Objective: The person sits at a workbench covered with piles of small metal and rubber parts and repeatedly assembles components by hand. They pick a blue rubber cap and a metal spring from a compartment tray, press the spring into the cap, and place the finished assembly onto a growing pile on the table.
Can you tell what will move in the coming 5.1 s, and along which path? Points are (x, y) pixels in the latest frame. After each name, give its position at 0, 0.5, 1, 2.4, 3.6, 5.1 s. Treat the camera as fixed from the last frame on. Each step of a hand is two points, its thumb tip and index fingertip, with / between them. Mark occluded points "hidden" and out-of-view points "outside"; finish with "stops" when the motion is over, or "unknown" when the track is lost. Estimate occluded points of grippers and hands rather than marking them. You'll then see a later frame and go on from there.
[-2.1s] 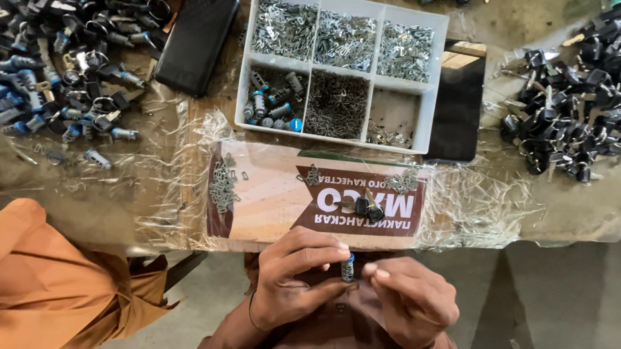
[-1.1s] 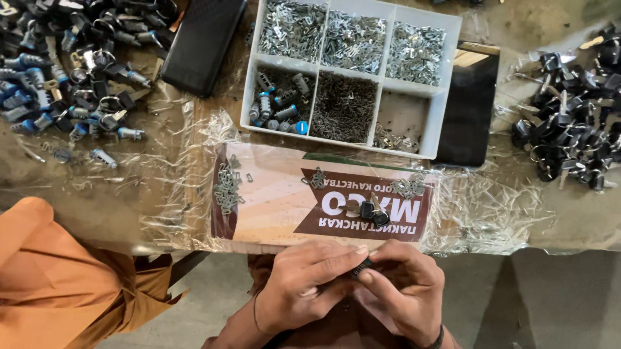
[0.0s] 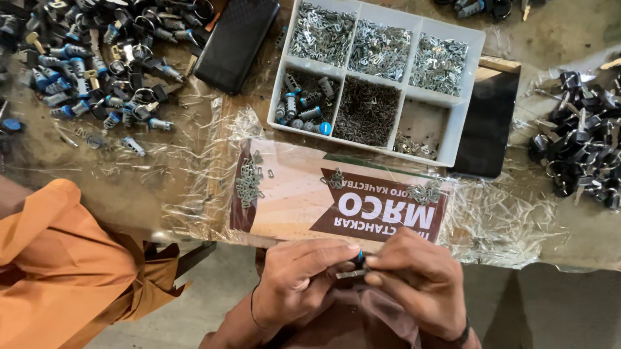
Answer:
metal lock cylinder with blue cap: (354, 259) (340, 258) (324, 253) (311, 243) hidden (371, 158)
black-headed keys on a ring: (369, 268) (376, 260) (351, 255) (415, 229) hidden hidden
left hand: (336, 262)/(350, 248) (335, 265)/(341, 253) (322, 261)/(324, 250) (319, 248)/(303, 236) (387, 234)/(399, 207) (352, 189)/(375, 154)
right hand: (371, 279)/(375, 264) (378, 267)/(389, 254) (351, 265)/(359, 253) (419, 218)/(407, 213) (457, 218)/(473, 211) (372, 176)/(374, 158)

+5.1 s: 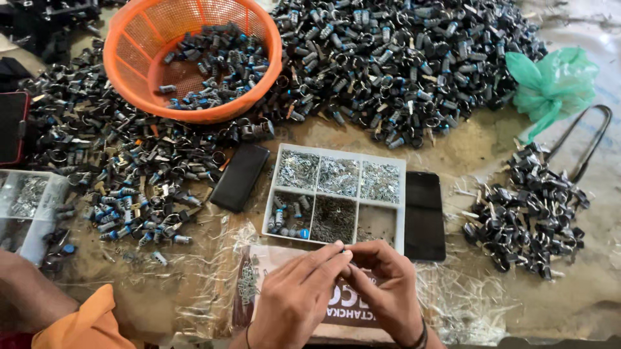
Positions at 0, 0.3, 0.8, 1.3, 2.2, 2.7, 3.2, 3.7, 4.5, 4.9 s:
metal lock cylinder with blue cap: (343, 252) (340, 264) (323, 225) (322, 230) (325, 234) (324, 230) (323, 228) (322, 228) (323, 230) (324, 233)
left hand: (331, 279)/(342, 251) (340, 268)/(339, 243) (328, 237)/(321, 211) (327, 239)/(319, 217) (328, 240)/(326, 224) (330, 239)/(318, 216) (329, 238)/(317, 215) (325, 238)/(315, 217) (329, 240)/(318, 219) (331, 240)/(323, 222)
right hand: (348, 266)/(349, 251) (342, 269)/(349, 260) (340, 214)/(342, 208) (335, 235)/(333, 228) (339, 238)/(339, 235) (333, 219)/(331, 211) (339, 231)/(338, 225) (332, 225)/(328, 214) (337, 234)/(334, 230) (335, 238)/(339, 234)

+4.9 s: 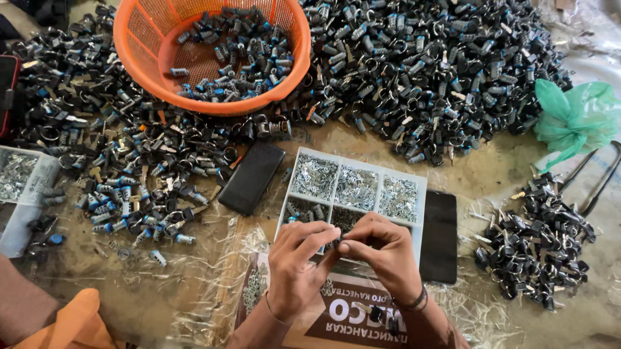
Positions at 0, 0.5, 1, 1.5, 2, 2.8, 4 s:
right hand: (341, 246)/(346, 242) (342, 222)/(345, 215) (344, 244)/(346, 243) (343, 249)/(344, 242) (349, 244)/(349, 243) (348, 246)/(348, 243) (354, 228)/(355, 225)

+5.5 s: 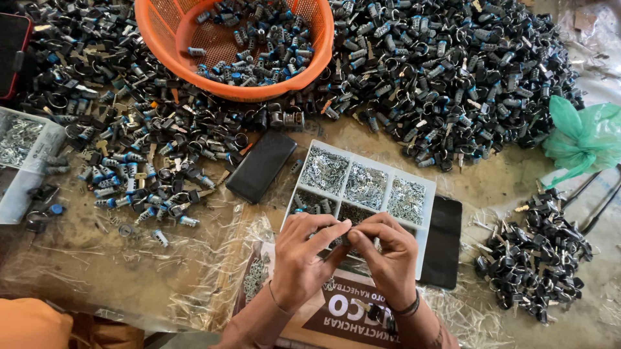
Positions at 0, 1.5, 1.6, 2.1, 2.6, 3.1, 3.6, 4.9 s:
metal lock cylinder with blue cap: (345, 237) (347, 242) (347, 245) (326, 240) (298, 296) outside outside (263, 341)
left hand: (346, 244)/(348, 222) (347, 251)/(349, 231) (346, 257)/(346, 234) (338, 255)/(326, 224) (309, 313)/(297, 278) outside/(341, 340) outside outside/(258, 324)
right hand: (353, 234)/(352, 231) (347, 244)/(357, 236) (357, 249)/(361, 234) (367, 283)/(382, 265) (314, 339)/(334, 300) outside/(370, 340) outside (287, 332)/(296, 296)

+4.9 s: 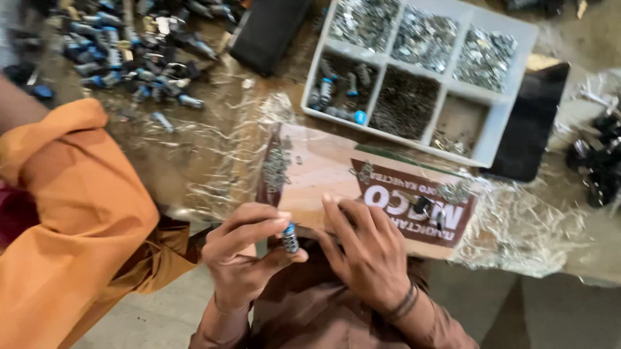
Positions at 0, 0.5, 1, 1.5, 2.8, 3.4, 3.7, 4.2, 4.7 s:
metal lock cylinder with blue cap: (290, 238) (327, 247) (373, 265) (381, 262) (367, 261) (372, 260) (379, 260) (380, 267) (383, 266)
left hand: (302, 256)/(284, 221) (336, 264)/(325, 231) (374, 283)/(375, 247) (377, 272)/(386, 247) (375, 280)/(375, 253) (371, 270)/(372, 242) (378, 272)/(383, 247) (382, 287)/(384, 253) (385, 285)/(387, 252)
right hand: (318, 231)/(327, 194) (371, 257)/(368, 248) (388, 273)/(399, 268) (392, 264)/(392, 263) (373, 291)/(378, 282) (382, 261)/(392, 257) (392, 265)/(396, 259) (431, 245)/(464, 221) (419, 271)/(423, 262)

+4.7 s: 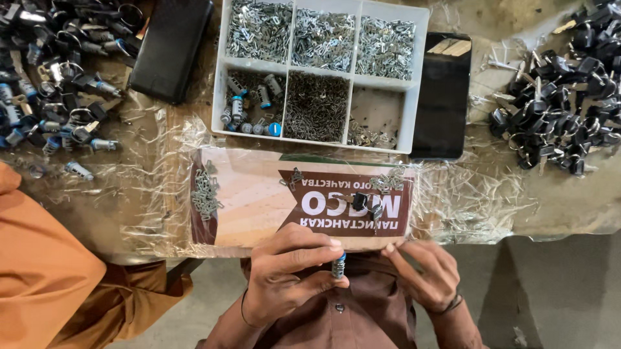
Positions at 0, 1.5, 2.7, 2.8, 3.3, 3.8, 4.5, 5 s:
metal lock cylinder with blue cap: (338, 266) (305, 256) (322, 263) (324, 264) (332, 267) (340, 275) (353, 261) (342, 252)
left hand: (345, 284)/(337, 251) (315, 275)/(301, 242) (324, 272)/(316, 244) (325, 272)/(317, 248) (335, 278)/(329, 251) (348, 292)/(339, 259) (353, 280)/(349, 246) (344, 268)/(340, 235)
right hand: (387, 259)/(387, 250) (317, 244)/(321, 218) (359, 268)/(363, 259) (347, 276)/(350, 271) (344, 273)/(348, 268) (399, 233)/(410, 225) (374, 267)/(377, 264) (355, 265)/(349, 260)

